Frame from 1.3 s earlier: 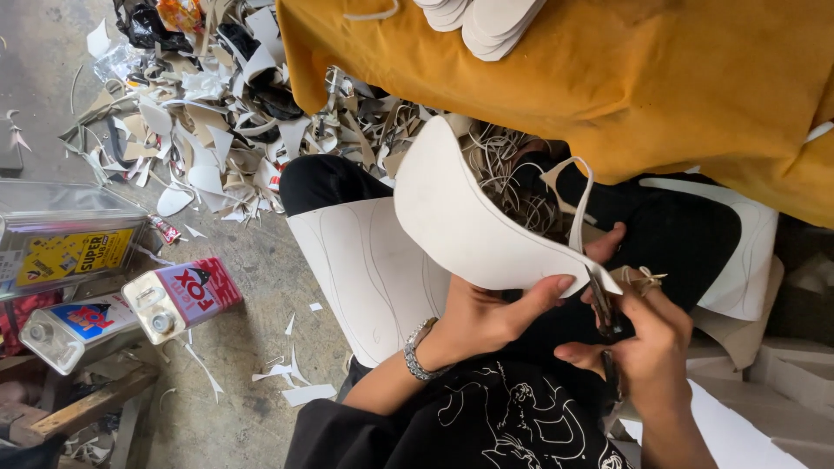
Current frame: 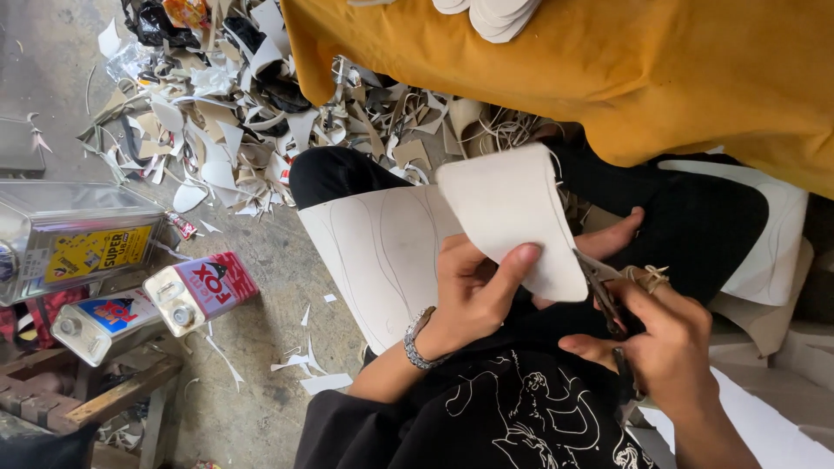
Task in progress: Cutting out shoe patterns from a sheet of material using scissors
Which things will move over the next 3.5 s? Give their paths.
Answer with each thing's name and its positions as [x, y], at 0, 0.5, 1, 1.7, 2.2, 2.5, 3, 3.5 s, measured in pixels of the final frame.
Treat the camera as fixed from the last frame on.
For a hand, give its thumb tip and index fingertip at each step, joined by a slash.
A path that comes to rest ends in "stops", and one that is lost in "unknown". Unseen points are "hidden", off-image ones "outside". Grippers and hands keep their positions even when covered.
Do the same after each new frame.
white shoe sole cutout: [515, 221] [498, 191] [517, 198] [511, 193] [515, 200] [533, 201] [530, 211] [537, 212]
left hand: [532, 251]/[519, 278] [542, 256]/[513, 297] [559, 271]/[541, 298] [542, 242]/[508, 296] [557, 252]/[522, 304] [567, 260]/[531, 308] [572, 267]/[537, 313] [577, 271]/[552, 313]
right hand: [563, 344]/[606, 306] [553, 344]/[602, 303] [559, 345]/[596, 296] [553, 341]/[574, 284] [554, 337]/[576, 286] [569, 349]/[584, 299] [571, 349]/[590, 290] [571, 343]/[595, 283]

